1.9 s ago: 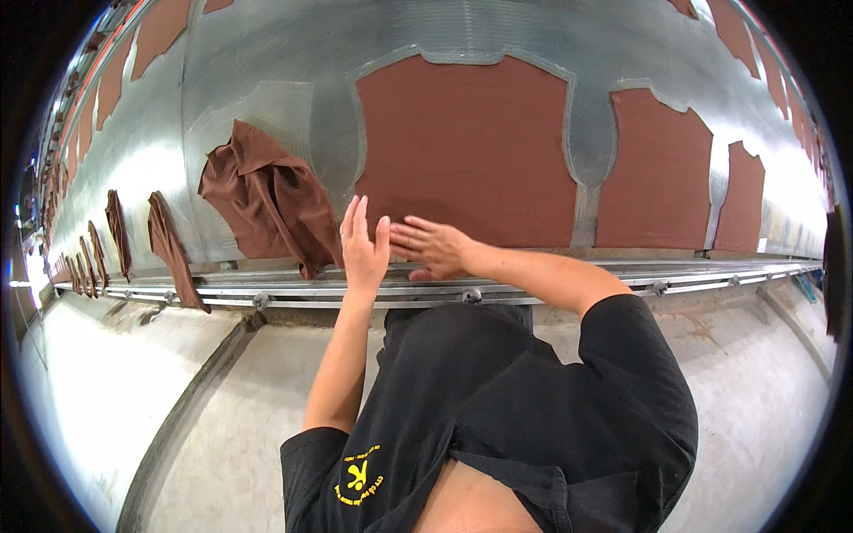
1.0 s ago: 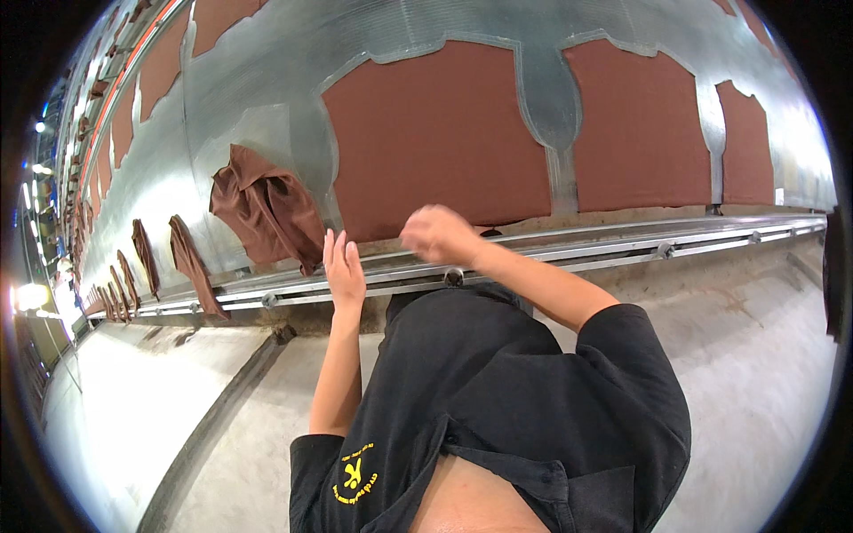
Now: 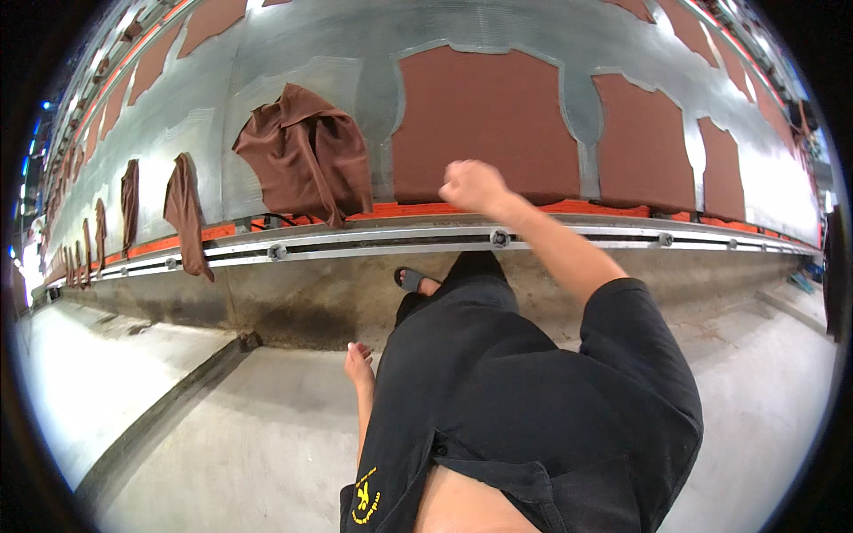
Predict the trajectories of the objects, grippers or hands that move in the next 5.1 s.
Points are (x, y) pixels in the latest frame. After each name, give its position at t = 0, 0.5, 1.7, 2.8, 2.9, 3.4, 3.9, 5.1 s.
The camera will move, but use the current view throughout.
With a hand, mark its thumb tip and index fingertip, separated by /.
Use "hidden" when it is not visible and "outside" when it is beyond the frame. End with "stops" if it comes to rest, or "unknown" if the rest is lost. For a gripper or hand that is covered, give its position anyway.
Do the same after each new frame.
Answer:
brown fabric shirt panel: (307, 157) (307, 157) (294, 151) (163, 391) (211, 362) (152, 318) (238, 208) (262, 173)
left hand: (349, 346)/(361, 345) (336, 366)/(343, 370) (240, 232)/(249, 229) (182, 428)/(183, 412) (203, 395)/(209, 381) (121, 369)/(123, 350) (155, 250)/(171, 235) (203, 173)/(212, 172)
right hand: (450, 191)/(451, 187) (428, 159)/(440, 136) (325, 163)/(335, 166) (151, 347)/(148, 340) (200, 338)/(196, 335) (148, 270)/(155, 277) (282, 166)/(277, 174) (344, 144)/(341, 147)

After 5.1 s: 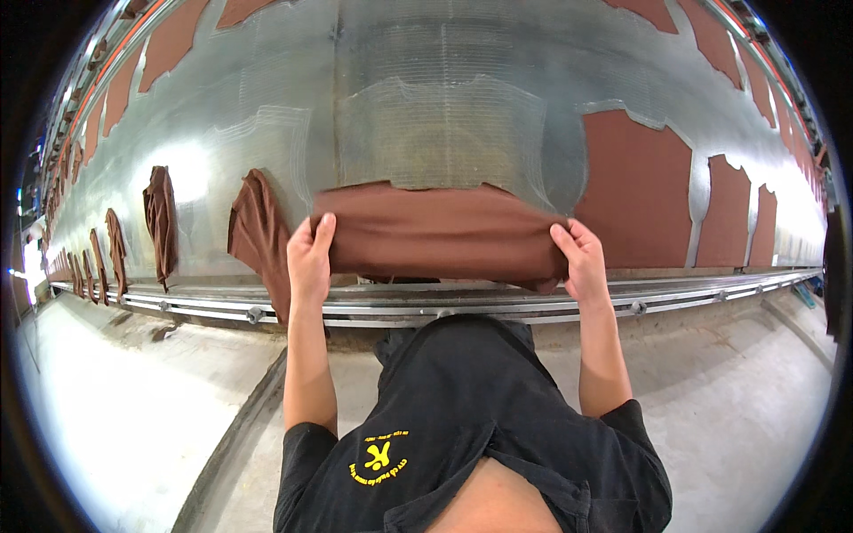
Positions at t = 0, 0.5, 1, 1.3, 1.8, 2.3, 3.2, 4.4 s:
brown fabric shirt panel: (437, 233) (440, 171) (440, 179) stops
left hand: (325, 217)/(335, 213) (339, 125)/(346, 132) (344, 137)/(351, 143) (343, 142)/(349, 149) (348, 141)/(351, 151) (351, 140)/(349, 152) (348, 145)/(341, 150) (415, 120)/(399, 96)
right hand: (557, 226)/(547, 223) (546, 141)/(540, 140) (539, 150)/(534, 151) (537, 158)/(532, 159) (537, 158)/(532, 161) (538, 160)/(533, 162) (537, 160)/(533, 163) (545, 145)/(542, 151)

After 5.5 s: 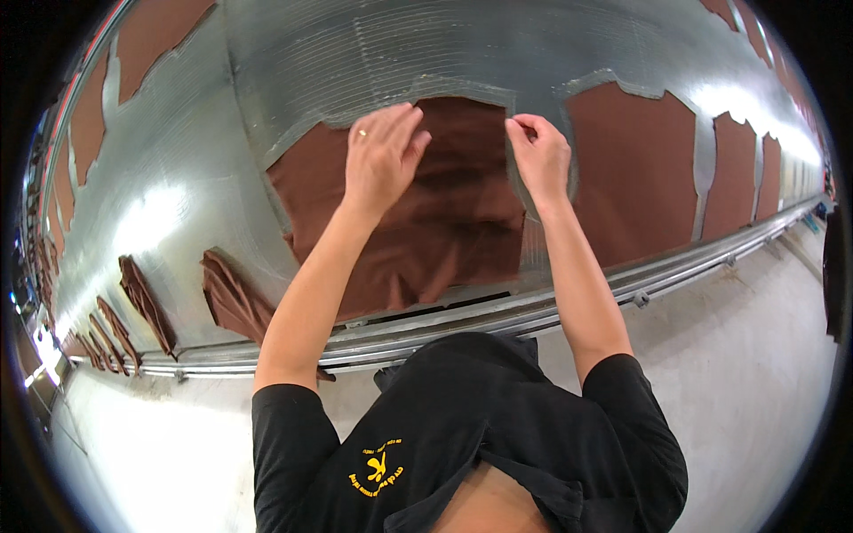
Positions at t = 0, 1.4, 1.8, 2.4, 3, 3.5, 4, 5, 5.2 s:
brown fabric shirt panel: (413, 207) (404, 203) (400, 199) (392, 185) (390, 204) (408, 231) (402, 210) (394, 203) (397, 200)
left hand: (430, 142)/(423, 113) (432, 142)/(412, 90) (270, 251)/(257, 248) (324, 270)/(322, 275) (203, 318)/(195, 300) (299, 329)/(297, 320) (311, 309)/(301, 299) (490, 233)/(499, 180) (500, 260)/(510, 213)
right hand: (511, 122)/(517, 122) (544, 193)/(540, 196) (524, 246)/(534, 241) (511, 252)/(506, 255) (618, 281)/(597, 266) (541, 303)/(533, 297) (521, 272)/(526, 265) (518, 254)/(524, 251) (522, 255)/(527, 250)

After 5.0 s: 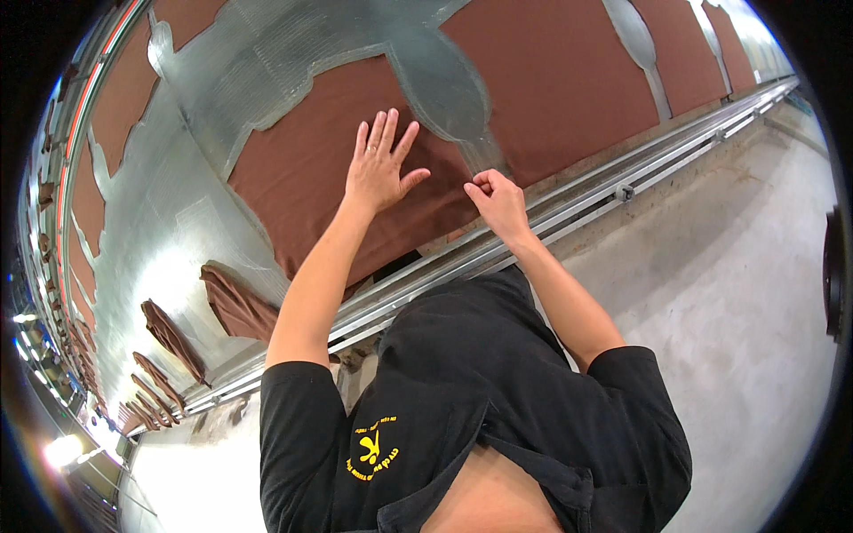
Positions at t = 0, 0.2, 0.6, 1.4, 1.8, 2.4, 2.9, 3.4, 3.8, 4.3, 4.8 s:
left hand: (431, 173)/(418, 122) (453, 198)/(444, 149) (443, 193)/(425, 151) (314, 307)/(310, 301) (306, 269)/(301, 272) (303, 275)/(298, 268) (306, 287)/(298, 278) (281, 272)/(274, 265) (303, 223)/(299, 219) (316, 237)/(313, 233) (312, 218)/(313, 221)
right hand: (467, 186)/(477, 183) (471, 185)/(478, 181) (482, 191)/(485, 179) (346, 98)/(342, 55) (401, 277)/(367, 257) (302, 228)/(267, 209) (295, 114)/(280, 88) (353, 323)/(332, 312) (357, 182)/(355, 176) (363, 170)/(365, 169) (400, 227)/(407, 222)

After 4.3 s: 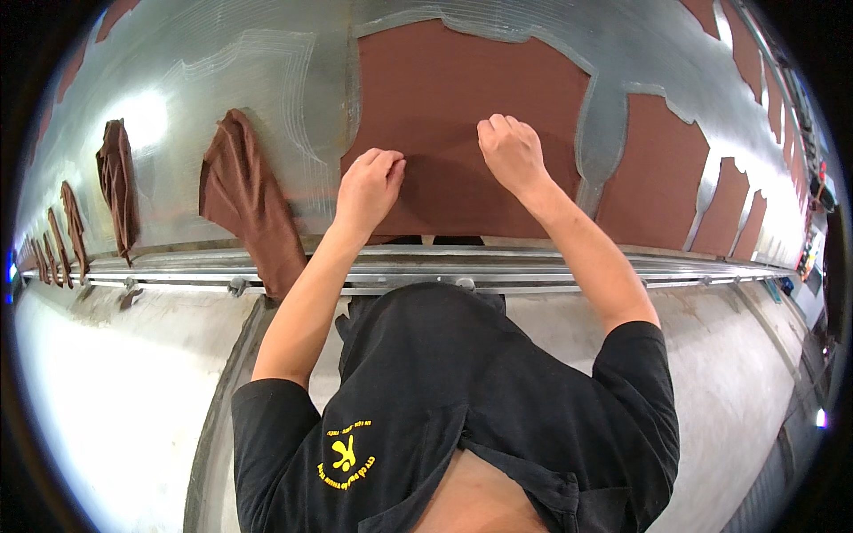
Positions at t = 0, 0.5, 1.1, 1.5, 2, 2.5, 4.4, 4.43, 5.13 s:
brown fabric shirt panel: (249, 200) (249, 200) (249, 200) (249, 200) (249, 200) (249, 200) (133, 295) (132, 294) (157, 250)
left hand: (403, 164)/(399, 157) (397, 141)/(392, 143) (398, 311)/(391, 321) (409, 372)/(407, 362) outside outside (143, 298)/(146, 285) (141, 297)/(144, 282) (105, 270)/(113, 238)
right hand: (487, 137)/(489, 137) (494, 211)/(499, 209) (539, 306)/(538, 287) (418, 165)/(415, 119) (378, 99)/(389, 58) (354, 208)/(370, 177) (110, 384)/(114, 381) (108, 382)/(111, 379) (106, 391)/(110, 388)

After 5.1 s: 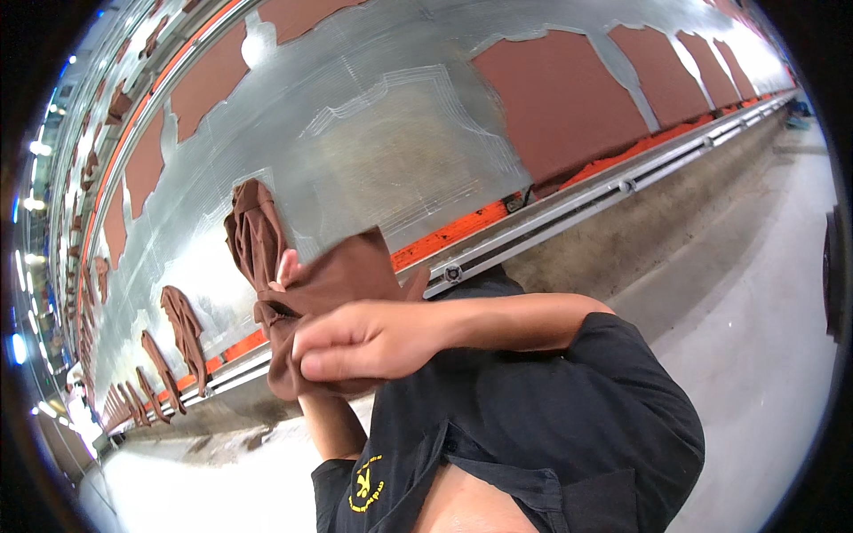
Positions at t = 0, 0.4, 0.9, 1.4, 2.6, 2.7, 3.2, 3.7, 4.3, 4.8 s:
brown fabric shirt panel: (333, 290) (382, 288) (354, 314) (357, 315) (357, 314) (357, 314) (359, 312) (347, 317) (340, 328) (346, 334)
left hand: (272, 303)/(278, 273) (278, 312)/(284, 303) (274, 351)/(280, 338) (287, 337)/(293, 327) (290, 334)/(296, 324) (290, 334)/(296, 325) (288, 330)/(295, 322) (281, 338)/(283, 324) (272, 371)/(262, 335) (276, 384)/(264, 346)
right hand: (317, 360)/(317, 371) (439, 205)/(433, 216) (431, 209)/(434, 210) (407, 177)/(408, 177) (420, 133)/(423, 134) (418, 132)/(422, 134) (413, 140)/(414, 141) (474, 232)/(484, 230) (487, 228)/(483, 229) (481, 226)/(487, 229)

